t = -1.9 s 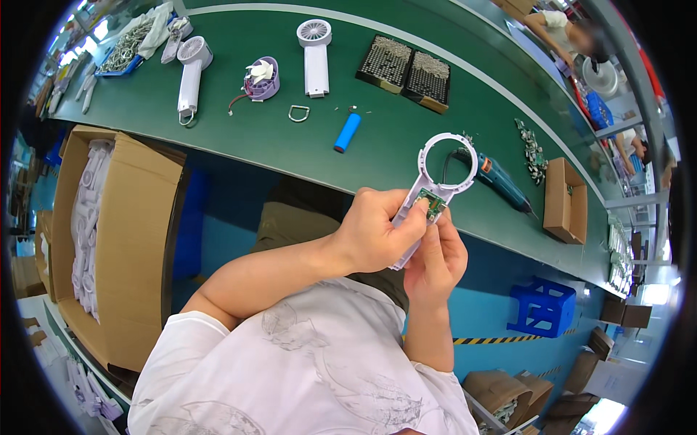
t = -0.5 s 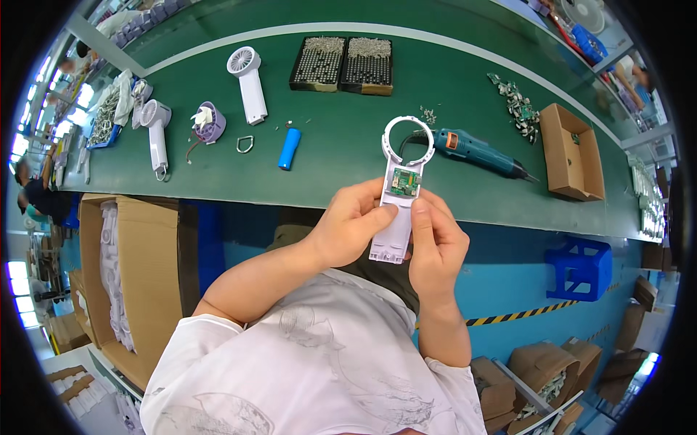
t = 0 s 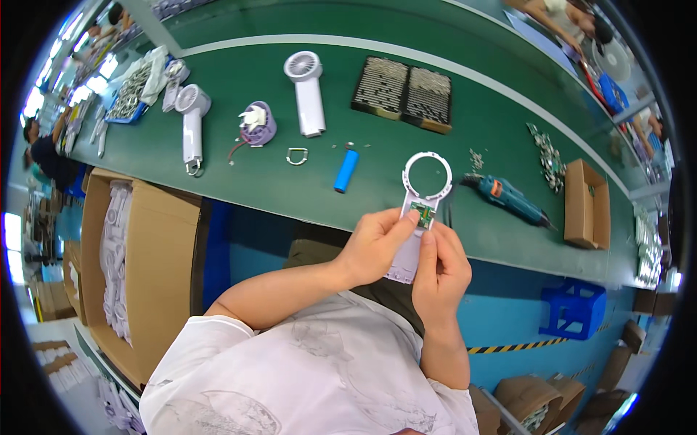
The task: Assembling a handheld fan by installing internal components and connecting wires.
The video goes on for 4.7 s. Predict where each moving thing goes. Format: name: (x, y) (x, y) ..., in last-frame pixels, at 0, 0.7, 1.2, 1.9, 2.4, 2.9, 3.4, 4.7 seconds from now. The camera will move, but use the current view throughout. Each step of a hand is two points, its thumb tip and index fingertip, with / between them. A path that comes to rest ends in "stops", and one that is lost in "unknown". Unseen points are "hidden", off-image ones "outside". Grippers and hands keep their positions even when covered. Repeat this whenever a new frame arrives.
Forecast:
white fan handle shell with ring and circuit board: (420, 213) (314, 181) (310, 175) (370, 171) (372, 174) (375, 175) (375, 173) (371, 178)
blue cylindrical battery: (346, 171) (346, 171) (366, 164) (397, 198) (421, 225) (419, 210) (419, 201) (406, 214)
left hand: (412, 215)/(421, 232) (304, 180)/(330, 187) (301, 171)/(325, 178) (368, 169)/(383, 187) (372, 173)/(383, 183) (375, 177)/(385, 185) (378, 176)/(387, 178) (375, 184)/(377, 187)
right hand: (428, 237)/(423, 224) (359, 164)/(377, 155) (360, 161)/(368, 153) (426, 195)/(417, 178) (415, 195)/(413, 192) (417, 187)/(421, 172) (401, 185)/(406, 171) (385, 198)/(393, 196)

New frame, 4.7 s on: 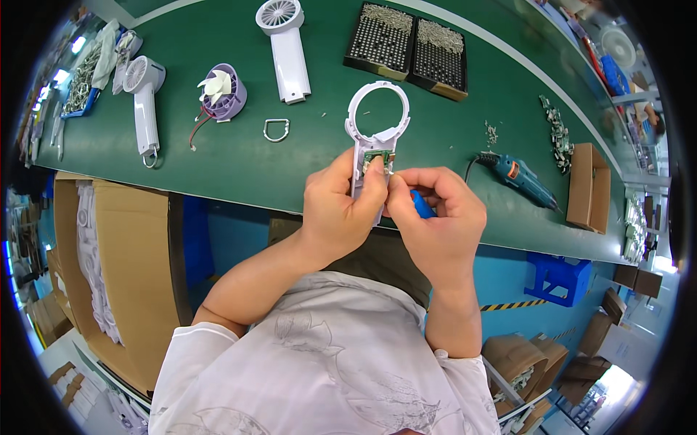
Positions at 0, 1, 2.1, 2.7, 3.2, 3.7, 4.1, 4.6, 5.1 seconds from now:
white fan handle shell with ring and circuit board: (376, 157) (382, 166) (382, 173) (383, 179) (359, 141) (348, 135) (352, 133) (351, 126) (354, 128)
blue cylindrical battery: (421, 206) (421, 212) (417, 217) (404, 205) (391, 194) (373, 200) (377, 197) (378, 186) (376, 180)
left hand: (381, 165)/(382, 168) (387, 179)/(387, 167) (385, 186)/(388, 153) (388, 189)/(389, 152) (363, 144)/(374, 153) (350, 136)/(368, 131) (349, 133)/(374, 145) (346, 125)/(375, 136) (348, 132)/(373, 117)
right hand: (394, 182)/(403, 181) (394, 192)/(400, 186) (394, 196)/(396, 195) (398, 199)/(398, 194) (379, 195)/(388, 156) (369, 193)/(382, 170) (371, 186)/(377, 175) (374, 202)/(393, 179) (375, 198)/(392, 184)

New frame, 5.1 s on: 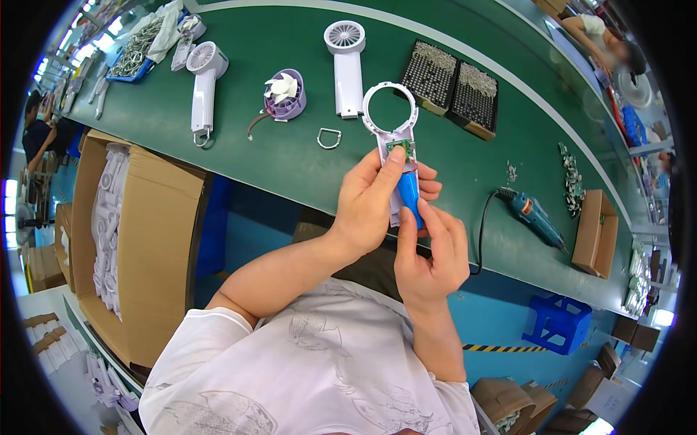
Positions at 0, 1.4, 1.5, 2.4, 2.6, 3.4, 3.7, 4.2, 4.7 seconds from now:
white fan handle shell with ring and circuit board: (397, 149) (404, 152) (405, 154) (414, 151) (417, 150) (436, 171) (482, 183) stops
blue cylindrical battery: (411, 197) (416, 195) (415, 194) (418, 189) (419, 185) (440, 196) hidden hidden hidden
left hand: (393, 151)/(414, 143) (382, 147)/(417, 143) (383, 149)/(419, 145) (397, 156)/(429, 155) (401, 156)/(430, 156) (444, 204)/(434, 149) (466, 235)/(434, 150) (472, 241)/(465, 191) (470, 243)/(470, 190)
right hand: (406, 213)/(424, 201) (413, 215)/(426, 205) (412, 215)/(423, 204) (415, 211)/(430, 189) (419, 210)/(430, 191) (421, 233)/(445, 202) (471, 232)/(462, 204) (480, 244)/(464, 209) (472, 247)/(464, 211)

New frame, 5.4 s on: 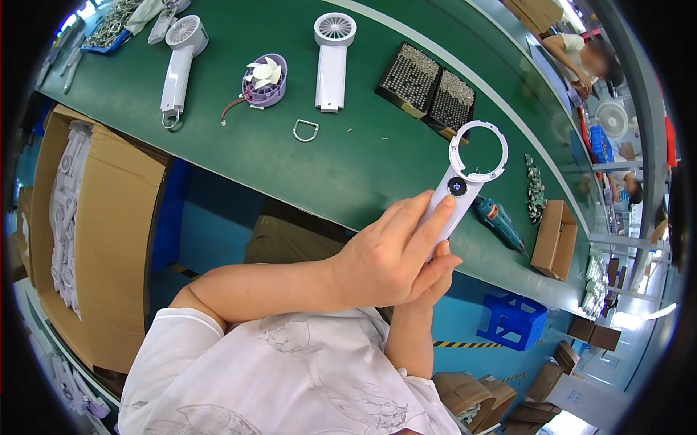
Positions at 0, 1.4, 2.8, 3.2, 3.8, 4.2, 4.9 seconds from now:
white fan handle shell with ring and circuit board: (456, 191) (456, 190) (448, 207) (398, 208) (370, 204) (366, 195) (361, 158)
blue cylindrical battery: hidden hidden hidden (400, 247) (369, 239) (368, 227) (367, 190)
left hand: (448, 260)/(448, 201) (448, 269)/(450, 199) (433, 295)/(432, 225) (407, 258)/(414, 241) (375, 233)/(387, 229) (371, 223)/(382, 217) (372, 191)/(383, 185)
right hand: (450, 249)/(426, 213) (448, 242)/(423, 210) (426, 254)/(421, 222) (383, 258)/(414, 253) (359, 260)/(387, 250) (359, 245)/(388, 227) (360, 209)/(387, 183)

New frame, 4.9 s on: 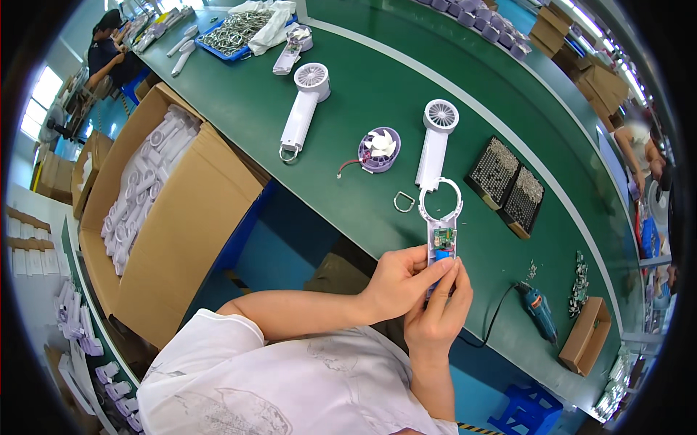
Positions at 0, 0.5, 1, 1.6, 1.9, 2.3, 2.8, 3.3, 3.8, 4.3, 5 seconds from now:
white fan handle shell with ring and circuit board: (442, 236) (462, 239) (446, 236) (431, 219) (417, 210) (396, 196) (390, 179) (395, 175) (393, 170) stops
blue cylindrical battery: (440, 263) (461, 268) (447, 264) (436, 246) (421, 239) (400, 224) (395, 207) (399, 202) (400, 195) stops
left hand: (444, 264)/(453, 262) (330, 168)/(342, 144) (361, 175)/(397, 145) (364, 174)/(384, 158) (368, 173)/(378, 165) (373, 160)/(373, 152) (364, 164)/(376, 134) (372, 163)/(385, 111) (379, 163)/(386, 113) (378, 164)/(388, 118) (379, 166)/(391, 130)
right hand: (431, 277)/(458, 261) (447, 276)/(474, 261) (434, 274)/(461, 256) (424, 258)/(448, 238) (409, 250)/(435, 230) (390, 235)/(414, 215) (384, 218)/(407, 199) (388, 214)/(411, 194) (393, 209)/(413, 185) stops

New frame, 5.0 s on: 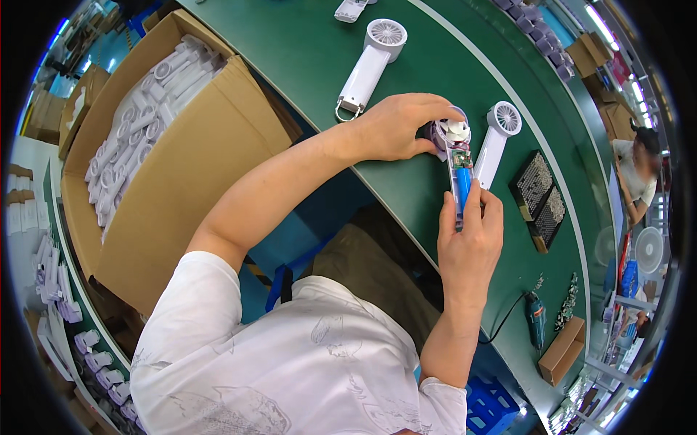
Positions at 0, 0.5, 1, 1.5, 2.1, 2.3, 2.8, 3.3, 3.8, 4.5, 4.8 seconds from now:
white fan handle shell with ring and circuit board: (460, 159) (460, 161) (459, 160) (463, 161) (462, 164) (461, 164) (463, 165) (462, 163) (466, 162) (482, 172) (488, 196)
blue cylindrical battery: (463, 188) (462, 189) (461, 190) (464, 187) (464, 190) (465, 189) (466, 193) (469, 190) (473, 183) (495, 184) (498, 211)
purple fan motor unit with white blades: (451, 130) (451, 132) (453, 132) (456, 132) (456, 132) (457, 131) (459, 131) (456, 129) (460, 129) (470, 135) (480, 155)
left hand: (438, 150)/(463, 119) (436, 148)/(460, 122) (440, 153)/(468, 125) (440, 153)/(469, 123) (440, 151)/(464, 106) (442, 150)/(463, 106) (446, 147)/(464, 104) (444, 145)/(460, 95) (443, 145)/(464, 97) (466, 156)/(478, 132) (487, 169)/(489, 132)

